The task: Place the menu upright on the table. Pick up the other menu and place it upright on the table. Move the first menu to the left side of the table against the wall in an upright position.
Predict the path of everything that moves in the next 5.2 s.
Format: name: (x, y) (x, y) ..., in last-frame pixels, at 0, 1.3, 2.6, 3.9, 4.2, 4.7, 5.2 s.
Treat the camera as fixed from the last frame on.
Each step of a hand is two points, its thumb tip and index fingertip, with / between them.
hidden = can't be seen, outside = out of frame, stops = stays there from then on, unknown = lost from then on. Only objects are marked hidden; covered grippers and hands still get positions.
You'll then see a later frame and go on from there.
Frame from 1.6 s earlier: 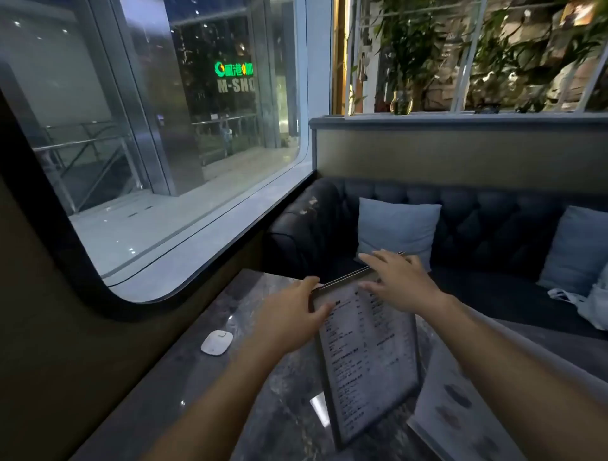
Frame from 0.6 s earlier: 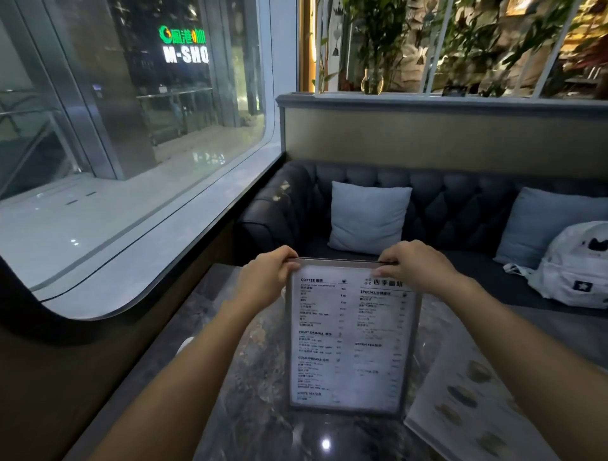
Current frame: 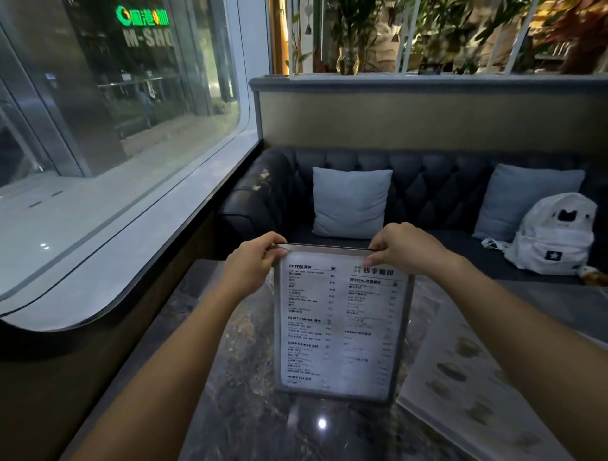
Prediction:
acrylic drink picture menu: (489, 380) (512, 397) (492, 381) (522, 367) (526, 372) stops
left hand: (284, 249)/(287, 247) (484, 276)/(472, 257) (430, 352)/(436, 361) (453, 350)/(452, 347) (439, 310)/(427, 293) (327, 269)/(317, 234) (305, 263)/(293, 232)
right hand: (359, 262)/(368, 264) outside (591, 418)/(603, 436) outside outside (405, 260)/(418, 222) (372, 275)/(387, 241)

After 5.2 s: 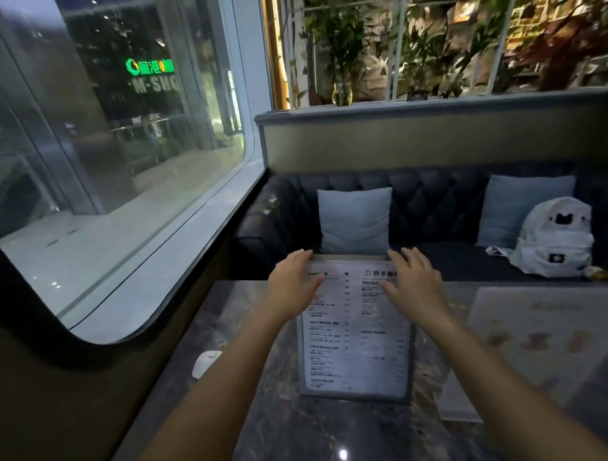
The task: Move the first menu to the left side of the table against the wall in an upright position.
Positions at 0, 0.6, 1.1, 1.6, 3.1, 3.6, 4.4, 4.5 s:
metal-framed coffee text menu: (355, 328) (355, 325) (356, 328) (299, 342) outside outside outside outside
left hand: (322, 269)/(309, 244) (302, 320)/(311, 324) (302, 339)/(307, 341) (242, 371)/(249, 370) outside outside outside outside
right hand: (380, 277)/(392, 246) (401, 325)/(400, 323) (409, 344)/(403, 343) (350, 350)/(343, 349) (155, 453)/(156, 444) outside outside outside

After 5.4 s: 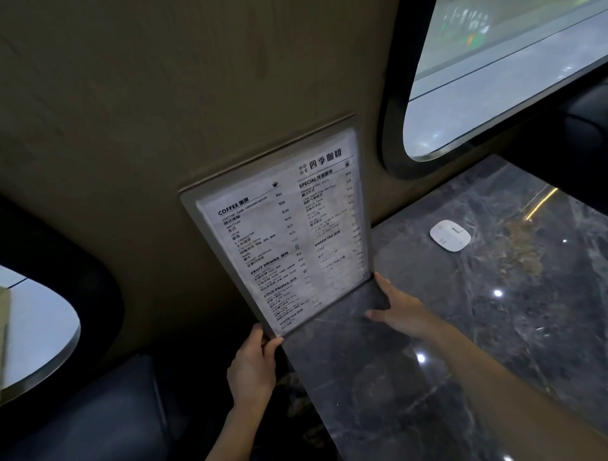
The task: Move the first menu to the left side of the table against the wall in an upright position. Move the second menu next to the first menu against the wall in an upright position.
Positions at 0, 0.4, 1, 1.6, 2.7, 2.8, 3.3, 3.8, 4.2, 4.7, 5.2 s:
metal-framed coffee text menu: (295, 238) (290, 232) (284, 228) stops
acrylic drink picture menu: outside outside outside outside outside outside outside (506, 253) (449, 223) (422, 215) (412, 206)
left hand: (276, 332)/(267, 328) (278, 336)/(265, 355) (499, 376)/(477, 341) outside outside outside outside (477, 271)/(484, 270) (413, 228)/(416, 230) (386, 225)/(400, 220) (390, 221)/(400, 234)
right hand: (362, 310)/(374, 269) (389, 317)/(399, 279) (542, 386)/(559, 346) outside outside outside outside outside (547, 239)/(558, 242) (485, 209)/(492, 201) (466, 195)/(476, 179)

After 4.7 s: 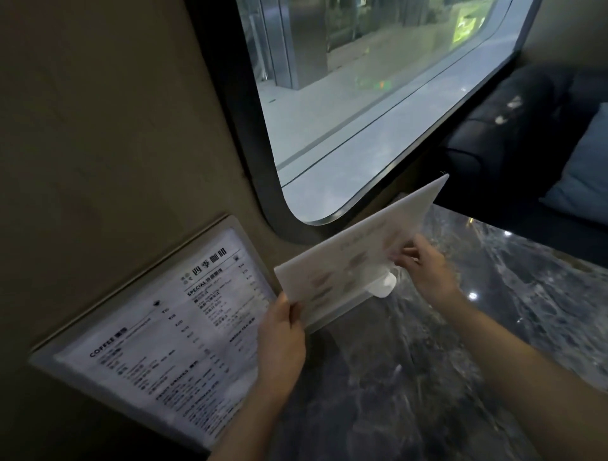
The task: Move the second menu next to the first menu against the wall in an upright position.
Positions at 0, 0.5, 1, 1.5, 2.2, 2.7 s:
acrylic drink picture menu: (355, 260) (344, 254) (333, 246) (328, 243) (318, 239) (318, 235)
left hand: (296, 301)/(308, 292) (298, 297)/(308, 310) (290, 293)/(302, 293) (288, 286)/(292, 282) (278, 272)/(275, 268) (277, 271)/(279, 271)
right hand: (390, 257)/(393, 250) (373, 246)/(373, 232) (359, 237)/(361, 223) (360, 226)/(357, 218) (350, 210)/(349, 210) (349, 210)/(349, 209)

